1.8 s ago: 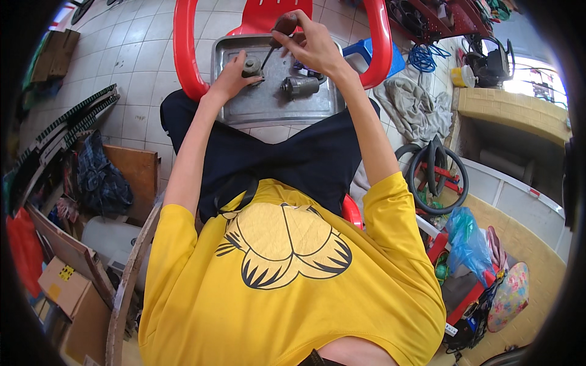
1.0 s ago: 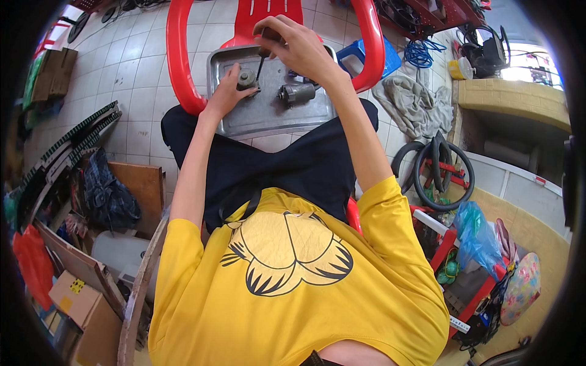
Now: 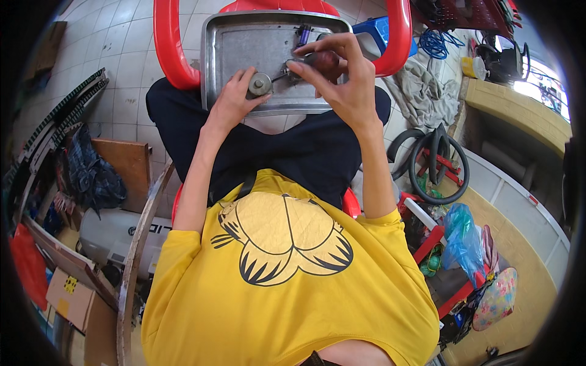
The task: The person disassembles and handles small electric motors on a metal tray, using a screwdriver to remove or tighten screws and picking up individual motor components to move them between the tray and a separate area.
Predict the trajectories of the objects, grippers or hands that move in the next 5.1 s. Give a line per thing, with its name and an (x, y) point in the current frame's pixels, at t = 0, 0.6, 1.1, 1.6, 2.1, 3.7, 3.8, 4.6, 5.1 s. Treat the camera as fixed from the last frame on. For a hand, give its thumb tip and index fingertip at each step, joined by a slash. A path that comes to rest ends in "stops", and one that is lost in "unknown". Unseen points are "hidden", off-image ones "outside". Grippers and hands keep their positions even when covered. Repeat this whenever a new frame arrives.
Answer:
olive-grey cylindrical starter motor: (259, 85) (254, 86) (257, 88) (258, 86) (260, 75) stops
screwdriver with reddish-brown handle: (304, 67) (289, 65) (290, 66) (288, 54) (278, 48) (278, 42) (281, 41) (286, 36) (287, 33)
left hand: (267, 96)/(254, 69) (262, 96)/(249, 70) (265, 97)/(253, 73) (265, 96)/(253, 69) (271, 84)/(257, 60) (271, 81)/(260, 52) stops
right hand: (294, 68)/(308, 43) (291, 70)/(291, 42) (298, 60)/(297, 38) (268, 43)/(284, 25) (266, 34)/(277, 16) (269, 10)/outside (270, 7)/outside outside outside

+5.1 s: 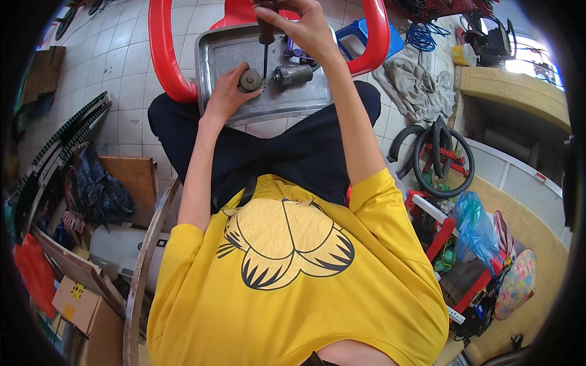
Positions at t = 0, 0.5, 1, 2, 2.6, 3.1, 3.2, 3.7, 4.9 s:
screwdriver with reddish-brown handle: (266, 39) (258, 47) (252, 56) (283, 37) (277, 40) (260, 40) (259, 41) (271, 43) (269, 45)
left hand: (260, 90)/(246, 65) (259, 89)/(246, 63) (258, 88)/(246, 66) (254, 83)/(240, 60) (257, 85)/(242, 60) (259, 84)/(247, 57) (259, 84)/(247, 57) (262, 82)/(253, 54) (259, 84)/(247, 58)
right hand: (255, 9)/outside (247, 19)/(254, 12) (259, 26)/(260, 22) (277, 24)/(276, 29) (267, 30)/(268, 32) (251, 45)/(259, 19) (250, 37)/(262, 17) (255, 27)/(257, 13) (255, 22)/(253, 14)

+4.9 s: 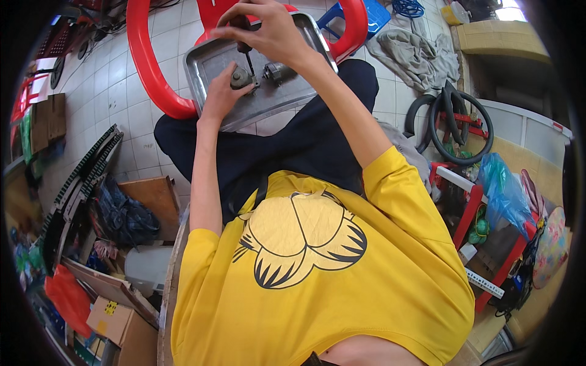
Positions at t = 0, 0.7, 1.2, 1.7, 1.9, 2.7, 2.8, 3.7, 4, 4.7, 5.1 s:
screwdriver with reddish-brown handle: (244, 46) (240, 45) (237, 50) (244, 46) (242, 48) (244, 50) (246, 47) (249, 46) (244, 53) (230, 50) (243, 46)
right hand: (224, 28)/(221, 22) (224, 26)/(221, 14) (216, 35)/(227, 22) (221, 34)/(229, 18) (221, 40)/(224, 27) (222, 39)/(227, 23) (223, 34)/(227, 17) (222, 43)/(226, 29) (218, 48)/(211, 31) (213, 59)/(211, 43) (220, 51)/(231, 33)

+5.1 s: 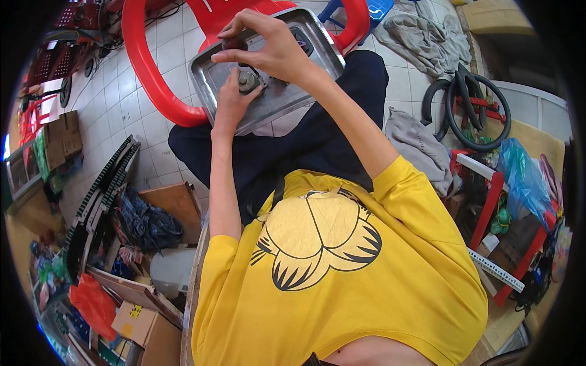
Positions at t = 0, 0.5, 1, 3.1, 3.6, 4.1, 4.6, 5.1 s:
screwdriver with reddish-brown handle: (241, 52) (221, 58) (229, 57) (215, 58) (236, 55) (233, 55) (241, 60) (248, 51)
right hand: (219, 60)/(228, 40) (209, 67)/(203, 52) (207, 71)/(205, 50) (198, 70)/(190, 55) (210, 56)/(214, 42) (216, 64)/(217, 45) (218, 61)/(211, 41) (222, 61)/(228, 44)

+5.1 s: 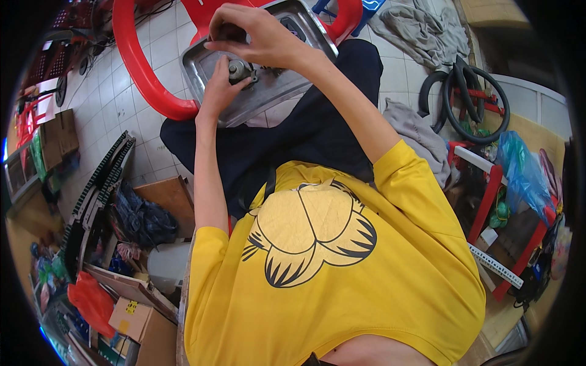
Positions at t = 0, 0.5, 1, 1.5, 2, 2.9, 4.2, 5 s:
olive-grey cylindrical starter motor: (240, 71) (242, 72) (234, 75) (224, 85) (226, 86) (229, 88) (229, 99) (233, 94)
screwdriver with reddish-brown handle: (234, 41) (234, 50) (223, 56) (217, 60) (259, 33) (332, 35) (339, 30) (346, 38)
left hand: (250, 78)/(229, 52) (252, 77)/(233, 56) (245, 78)/(225, 57) (228, 92)/(214, 79) (231, 95)/(215, 82) (233, 99)/(217, 86) (219, 111)/(228, 88) (231, 104)/(229, 80)
right hand: (208, 52)/(213, 35) (208, 49)/(205, 33) (197, 58)/(194, 43) (189, 54)/(200, 28) (291, 0)/outside (384, 29)/(367, 23) (388, 26)/(369, 17) (383, 24)/(365, 18)

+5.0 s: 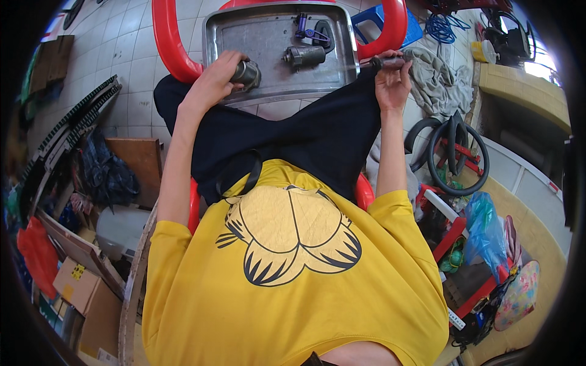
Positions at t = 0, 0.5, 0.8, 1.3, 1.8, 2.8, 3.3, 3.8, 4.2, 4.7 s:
olive-grey cylindrical starter motor: (245, 74) (251, 68) (252, 61) (246, 65) (246, 65) (245, 47) (248, 54) (251, 57) (252, 61) (240, 65)
screwdriver with reddish-brown handle: (374, 63) (380, 81) (386, 84) (389, 84) (387, 84) (318, 36) (299, 58) (312, 72) (319, 72) (326, 25)
left hand: (238, 83)/(247, 59) (254, 75)/(252, 51) (262, 57)/(241, 44) (248, 50)/(221, 55) (246, 52)/(218, 58) (213, 41)/(230, 72) (216, 45)/(230, 74) (222, 37)/(239, 47) (233, 46)/(231, 52) (251, 64)/(221, 62)
right hand: (414, 65)/(400, 53) (412, 63)/(399, 56) (413, 63)/(398, 57) (414, 63)/(401, 60) (414, 63)/(400, 60) (287, 38)/(293, 10) (265, 71)/(270, 28) (276, 82)/(273, 26) (280, 86)/(276, 29) (301, 19)/(321, 2)

